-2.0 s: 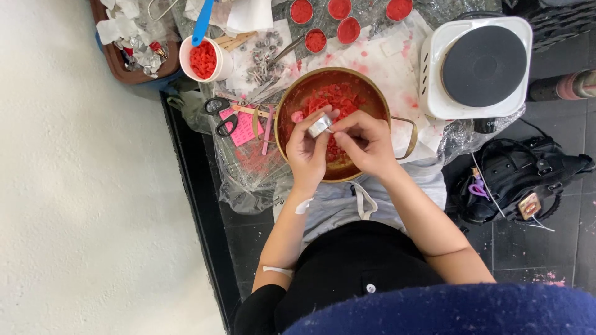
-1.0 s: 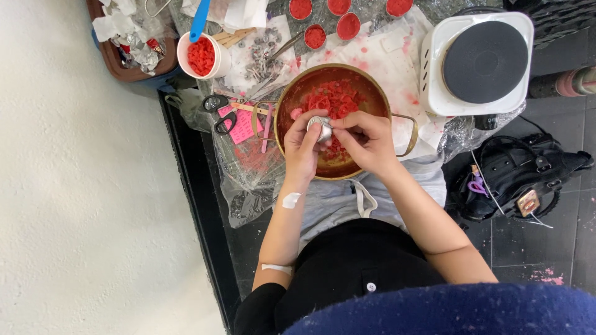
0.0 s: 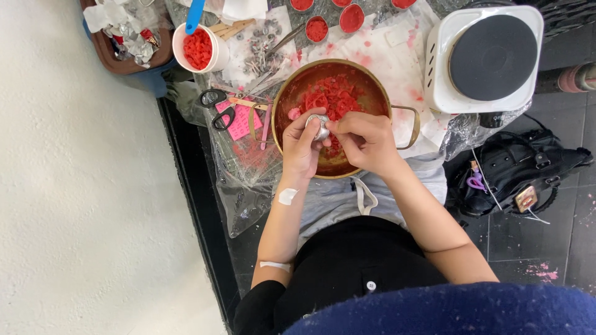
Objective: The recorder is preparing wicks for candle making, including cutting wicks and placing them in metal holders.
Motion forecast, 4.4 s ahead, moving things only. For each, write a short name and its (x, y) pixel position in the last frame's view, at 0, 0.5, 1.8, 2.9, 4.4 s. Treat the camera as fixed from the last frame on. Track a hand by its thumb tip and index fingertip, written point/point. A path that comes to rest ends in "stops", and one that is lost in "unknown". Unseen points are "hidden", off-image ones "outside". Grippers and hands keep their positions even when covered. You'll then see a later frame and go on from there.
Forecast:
small silver tealight tin with red wax: (318, 127) (315, 125) (314, 128) (315, 122) (299, 120)
left hand: (315, 120)/(322, 110) (311, 117)/(319, 109) (319, 134)/(315, 112) (320, 132)/(311, 106) (294, 123)/(292, 99)
right hand: (334, 128)/(337, 133) (337, 129)/(330, 130) (343, 124)/(337, 118) (333, 135)/(324, 131) (334, 118)/(332, 103)

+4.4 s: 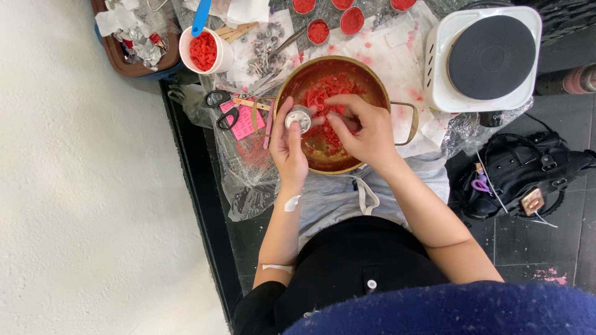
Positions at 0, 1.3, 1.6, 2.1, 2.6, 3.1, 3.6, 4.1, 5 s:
small silver tealight tin with red wax: (298, 120) (311, 122) (309, 122) (312, 131) (318, 133) (310, 128) (306, 123) (306, 128) (302, 124)
left hand: (294, 123)/(292, 99) (324, 130)/(306, 105) (315, 128)/(307, 105) (317, 133)/(317, 118) (322, 138)/(323, 117) (316, 137)/(315, 111) (298, 123)/(305, 106) (286, 124)/(311, 113) (301, 126)/(300, 103)
right hand: (333, 117)/(331, 103) (339, 112)/(335, 102) (332, 121)/(329, 114) (331, 125)/(327, 121) (342, 115)/(327, 97) (336, 117)/(335, 112) (337, 117)/(336, 111) (331, 127)/(329, 121) (333, 121)/(332, 113)

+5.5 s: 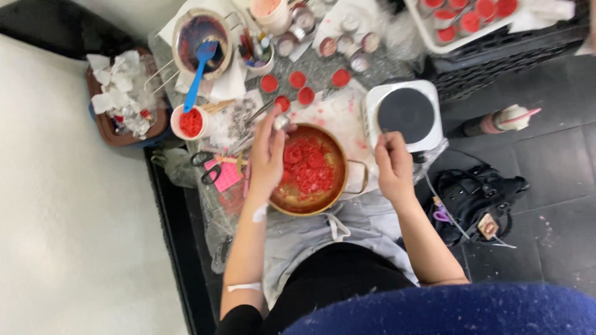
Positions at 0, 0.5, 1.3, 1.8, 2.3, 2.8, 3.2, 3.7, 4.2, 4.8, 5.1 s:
small silver tealight tin with red wax: (282, 123) (285, 111) (290, 92) stops
red tealight in metal tin: hidden hidden outside (423, 5) (419, 1) (271, 89) (330, 55) (422, 7) hidden hidden hidden
red tealight in metal tin: hidden (429, 32) (452, 14) (460, 15) (466, 10) (465, 7) (449, 19) hidden hidden hidden hidden
left hand: (282, 133)/(277, 109) (288, 96)/(281, 72) (415, 17)/outside (426, 22)/outside (433, 15)/outside (285, 102)/(279, 77) (331, 84)/(330, 51) (435, 29)/outside (337, 81)/(353, 61) (300, 139)/(295, 113) (294, 155)/(295, 144)
right hand: (378, 145)/(378, 147) (416, 32)/outside (438, 16)/outside (442, 17)/outside (447, 11)/(478, 4) (447, 6)/outside (431, 19)/(455, 4) outside (395, 64)/(398, 64) (310, 118)/(299, 115) (300, 148)/(290, 142)

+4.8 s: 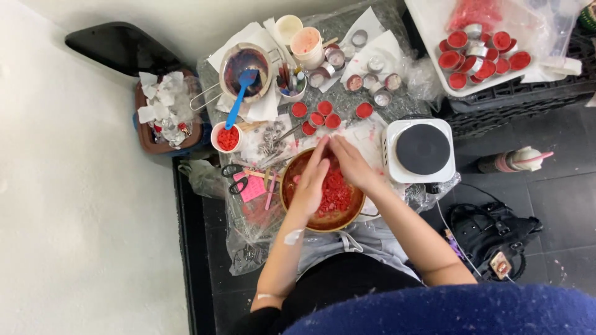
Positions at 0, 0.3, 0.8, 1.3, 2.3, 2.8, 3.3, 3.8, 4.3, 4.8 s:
gold two-handled pot of red wax: (322, 189) (322, 189) (322, 189) (322, 189) (411, 136) (441, 132) stops
left hand: (324, 159)/(322, 136) (316, 173)/(318, 164) (264, 146)/(260, 134) (275, 177)/(276, 172) (333, 154)/(336, 148) (366, 143)/(367, 141) (355, 159)/(362, 156) (377, 188)/(382, 164) (379, 154)/(382, 146) (382, 157)/(387, 149)
right hand: (334, 142)/(324, 138) (322, 168)/(313, 162) (338, 196)/(350, 156) (432, 200)/(452, 195) (434, 185)/(442, 185) (450, 185)/(442, 186) (496, 164)/(465, 153) (494, 159)/(455, 149) (453, 161)/(442, 163) (449, 165)/(441, 163)

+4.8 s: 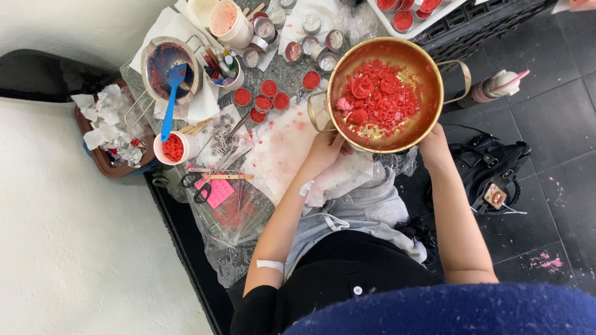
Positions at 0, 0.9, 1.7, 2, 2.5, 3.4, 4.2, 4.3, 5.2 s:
gold two-handled pot of red wax: (386, 95) (386, 95) (386, 95) (378, 107) (382, 101) stops
left hand: (343, 131)/(348, 120) (341, 137)/(342, 124) (324, 164)/(298, 141) (323, 166)/(304, 139) (319, 167)/(296, 139) (308, 128)/(294, 103) (298, 157)/(292, 145) (296, 156)/(292, 145) (286, 161)/(282, 153)
right hand: (415, 122)/(407, 121) (409, 131)/(401, 127) (444, 112)/(431, 111) (453, 108)/(444, 100) (423, 115)/(445, 93) (378, 122)/(385, 100) (377, 124)/(382, 106) (377, 125)/(380, 109) (249, 135)/(245, 127)

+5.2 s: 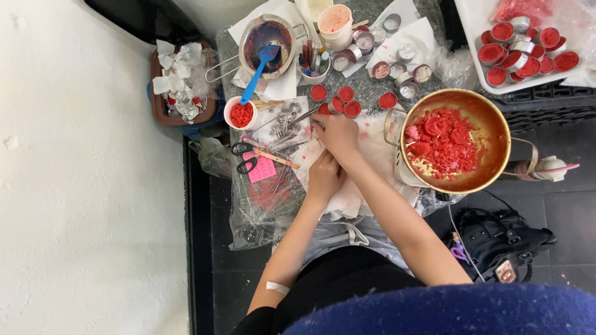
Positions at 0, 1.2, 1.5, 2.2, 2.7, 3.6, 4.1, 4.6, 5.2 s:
left hand: (342, 163)/(341, 154) (280, 173)/(274, 169) (275, 167)/(272, 159) (295, 153)/(292, 151) (298, 160)/(294, 156) (312, 146)/(313, 142) (318, 141)/(319, 141) (312, 144)/(323, 141) (318, 141)/(318, 142)
right hand: (315, 126)/(314, 117) (346, 165)/(347, 161) (423, 166)/(425, 165) (461, 163)/(464, 154) (457, 169)/(461, 155) (368, 194)/(366, 185) (354, 193)/(352, 184) stops

